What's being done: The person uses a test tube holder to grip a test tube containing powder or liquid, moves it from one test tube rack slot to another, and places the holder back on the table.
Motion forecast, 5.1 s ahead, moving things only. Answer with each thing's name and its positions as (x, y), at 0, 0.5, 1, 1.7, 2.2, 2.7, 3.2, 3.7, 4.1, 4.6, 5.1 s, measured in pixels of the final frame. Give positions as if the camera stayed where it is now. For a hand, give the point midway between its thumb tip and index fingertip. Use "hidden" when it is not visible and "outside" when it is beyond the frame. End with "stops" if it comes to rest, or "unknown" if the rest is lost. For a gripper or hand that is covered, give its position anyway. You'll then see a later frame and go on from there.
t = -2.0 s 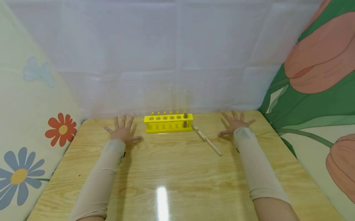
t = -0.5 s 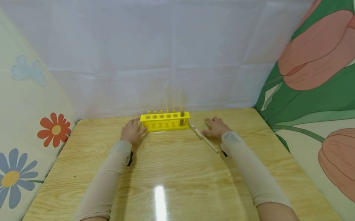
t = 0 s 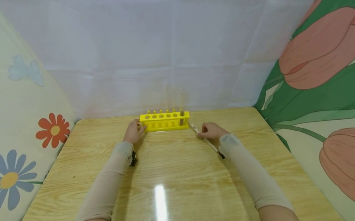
wooden test tube holder: (203, 137) (203, 137) (202, 137) (202, 135) (203, 130) (204, 124) (205, 119) (206, 116) (207, 113) (206, 110) (207, 106)
right hand: (202, 136) (203, 140) (204, 140) (205, 138) (205, 134) (206, 128) (207, 123) (210, 119) (210, 116) (211, 113) (213, 109)

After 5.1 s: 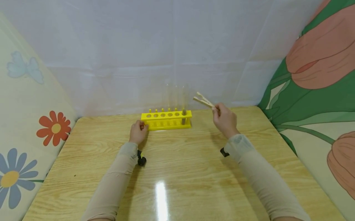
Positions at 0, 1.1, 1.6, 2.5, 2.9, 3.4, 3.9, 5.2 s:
wooden test tube holder: (210, 105) (203, 98) (199, 98) (198, 100) (198, 102) (197, 105) (197, 108) (196, 114)
right hand: (216, 108) (208, 101) (205, 102) (204, 103) (203, 105) (203, 108) (202, 111) (201, 118)

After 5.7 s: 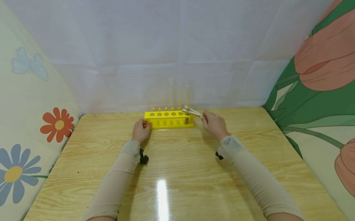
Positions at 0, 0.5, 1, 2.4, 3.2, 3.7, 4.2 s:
wooden test tube holder: (200, 115) (199, 114) (199, 114) (201, 104) (199, 100) (197, 101) (194, 102)
glass test tube with dark powder: (187, 105) (187, 104) (188, 105) (189, 97) (187, 93) (184, 96) (182, 97)
right hand: (204, 119) (203, 118) (203, 117) (207, 106) (204, 101) (201, 103) (199, 105)

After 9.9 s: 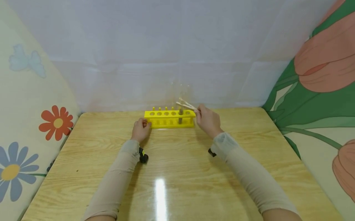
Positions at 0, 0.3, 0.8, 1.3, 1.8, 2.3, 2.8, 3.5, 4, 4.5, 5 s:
wooden test tube holder: (193, 108) (193, 107) (194, 105) (194, 102) (195, 100) (196, 99) (197, 98) (201, 102) (204, 105) (207, 109) (208, 111)
right hand: (198, 113) (198, 111) (199, 109) (200, 107) (200, 105) (201, 103) (202, 102) (205, 106) (208, 110) (210, 112) (211, 115)

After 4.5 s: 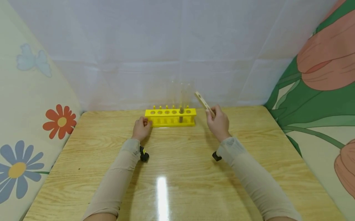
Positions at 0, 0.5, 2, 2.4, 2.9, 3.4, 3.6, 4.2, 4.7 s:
wooden test tube holder: (207, 107) (209, 110) (208, 122) (206, 125) (206, 126) stops
right hand: (210, 111) (211, 114) (211, 124) (209, 127) (209, 129) (209, 130) (209, 130) (207, 131) (207, 132)

